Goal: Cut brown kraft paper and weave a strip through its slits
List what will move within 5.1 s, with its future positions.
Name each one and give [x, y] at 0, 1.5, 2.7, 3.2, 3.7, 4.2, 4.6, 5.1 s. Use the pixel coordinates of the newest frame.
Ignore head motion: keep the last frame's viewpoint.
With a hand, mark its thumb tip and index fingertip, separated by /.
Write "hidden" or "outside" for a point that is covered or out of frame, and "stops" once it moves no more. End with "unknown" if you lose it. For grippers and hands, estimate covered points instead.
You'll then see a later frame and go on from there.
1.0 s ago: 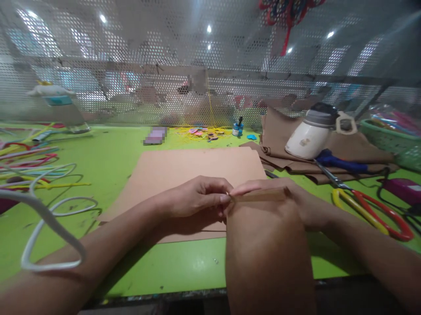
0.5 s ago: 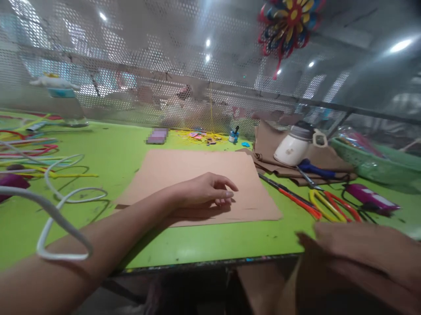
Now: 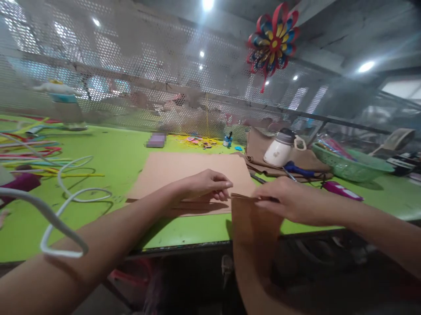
long brown kraft paper strip: [255, 254] outside [241, 218] [240, 217] [240, 219] [244, 220] stops
left hand: [235, 185]/[233, 193] [238, 180]/[233, 186] [223, 186]/[223, 195] [222, 186]/[221, 193] [223, 188]/[222, 192] [222, 188]/[223, 194] [222, 187]/[223, 194] [222, 199]/[223, 202]
right hand: [260, 204]/[260, 213] [345, 281]/[327, 269] [235, 187]/[232, 190] [236, 187]/[236, 192] [232, 188]/[233, 192] [237, 187]/[240, 192] [243, 189]/[242, 193] [246, 192]/[247, 195]

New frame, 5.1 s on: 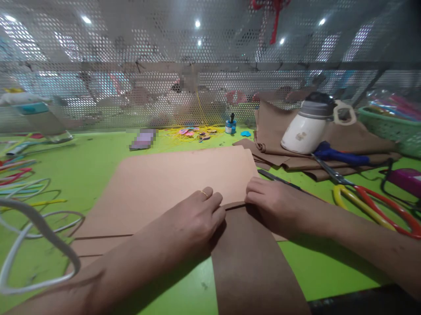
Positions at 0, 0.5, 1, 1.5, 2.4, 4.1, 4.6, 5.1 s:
long brown kraft paper strip: [253, 260] [249, 263] [249, 268] [258, 273] [257, 264] outside hidden [256, 310]
left hand: [215, 225]/[217, 229] [222, 198]/[209, 222] [223, 206]/[215, 225] [226, 221]/[219, 227] [221, 201]/[217, 216] [225, 221]/[228, 225] [236, 296]/[247, 273] [225, 212]/[221, 218]
right hand: [254, 207]/[255, 212] [250, 206]/[244, 212] [241, 209]/[232, 200] [235, 213]/[242, 215] [249, 191]/[248, 196] [236, 235]/[217, 214] outside [241, 213]/[241, 214]

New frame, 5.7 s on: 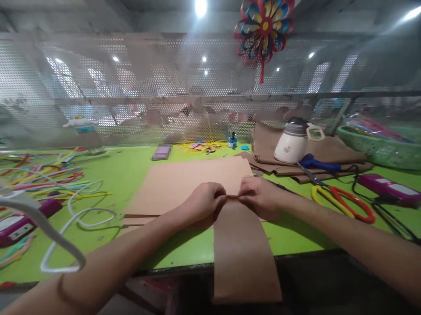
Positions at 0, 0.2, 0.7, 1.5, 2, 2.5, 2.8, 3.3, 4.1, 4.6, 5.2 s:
long brown kraft paper strip: [243, 252] [246, 253] [246, 239] [249, 240] [244, 237] [243, 240] [243, 239] [242, 237] [244, 237] [247, 232] [255, 231]
left hand: [226, 197]/[227, 200] [226, 198]/[224, 202] [222, 198]/[223, 205] [222, 210]/[223, 213] [227, 188]/[217, 203] [228, 194]/[220, 209] [230, 195]/[227, 209] [233, 197]/[232, 206] [232, 196]/[231, 205] [229, 193]/[228, 202] [228, 191]/[224, 202]
right hand: [240, 198]/[239, 201] [239, 198]/[237, 202] [242, 195]/[242, 201] [249, 201]/[249, 206] [248, 200]/[253, 208] [247, 200]/[246, 204] [237, 200]/[235, 201] [237, 198]/[240, 204] [236, 196]/[242, 200] [245, 188]/[251, 191] [245, 185]/[249, 195]

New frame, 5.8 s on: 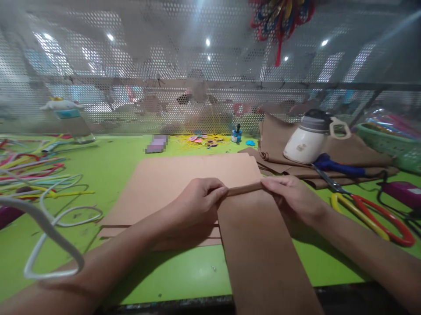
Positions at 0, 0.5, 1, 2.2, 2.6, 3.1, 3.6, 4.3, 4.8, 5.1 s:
long brown kraft paper strip: [264, 251] [295, 293] [267, 270] [259, 293] [257, 272] [256, 263] [258, 263] [258, 260] stops
left hand: [231, 191]/[223, 205] [259, 239]/[248, 236] [227, 193]/[225, 204] [231, 209]/[229, 214] [233, 208]/[228, 212] [228, 208]/[227, 215] [224, 211]/[226, 217] [226, 220]/[226, 221] unknown
right hand: [262, 179]/[252, 184] [279, 255]/[265, 261] [247, 209]/[246, 214] [243, 210]/[241, 211] [243, 208]/[242, 211] [247, 207]/[248, 213] [252, 209]/[250, 215] [260, 210]/[262, 217] [260, 212]/[260, 218] [257, 204]/[252, 208]

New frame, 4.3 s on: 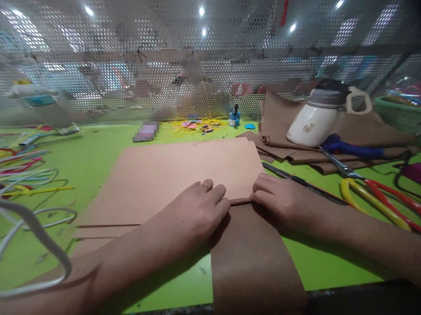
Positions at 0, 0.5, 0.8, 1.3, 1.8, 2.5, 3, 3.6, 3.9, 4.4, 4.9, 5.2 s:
long brown kraft paper strip: [253, 258] [252, 256] [253, 260] [253, 263] [249, 255] [245, 259] [248, 254] [254, 259] [256, 259] [261, 266] outside outside
right hand: [257, 202]/[259, 209] [257, 204]/[257, 210] [253, 197]/[248, 201] [256, 199]/[243, 192] [236, 195]/[246, 206] [236, 199]/[239, 206] [245, 191]/[245, 202] [244, 192]/[248, 205] [246, 190]/[253, 205] [251, 194]/[226, 175] [246, 237]/[236, 242] [298, 228]/[276, 223]

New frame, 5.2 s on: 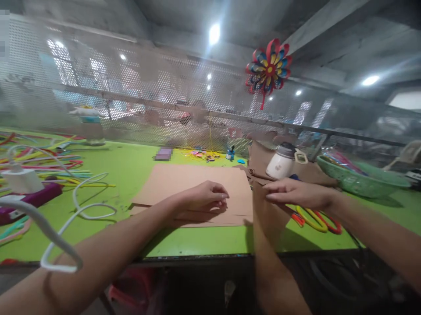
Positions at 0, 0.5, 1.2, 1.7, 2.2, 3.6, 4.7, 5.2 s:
long brown kraft paper strip: [271, 249] [247, 248] [240, 238] [243, 233] [241, 233] [243, 232] [243, 227] [241, 228]
left hand: [229, 200]/[228, 201] [232, 195]/[227, 206] [223, 201]/[224, 207] [222, 199]/[223, 206] [223, 200]/[223, 206] [222, 203]/[221, 209] [231, 196]/[227, 208] [230, 198]/[230, 209]
right hand: [266, 200]/[258, 205] [240, 203]/[235, 207] [233, 201]/[233, 204] [236, 201]/[235, 203] [237, 200]/[239, 205] [243, 204]/[244, 210] [241, 192]/[240, 197] [238, 197]/[244, 206]

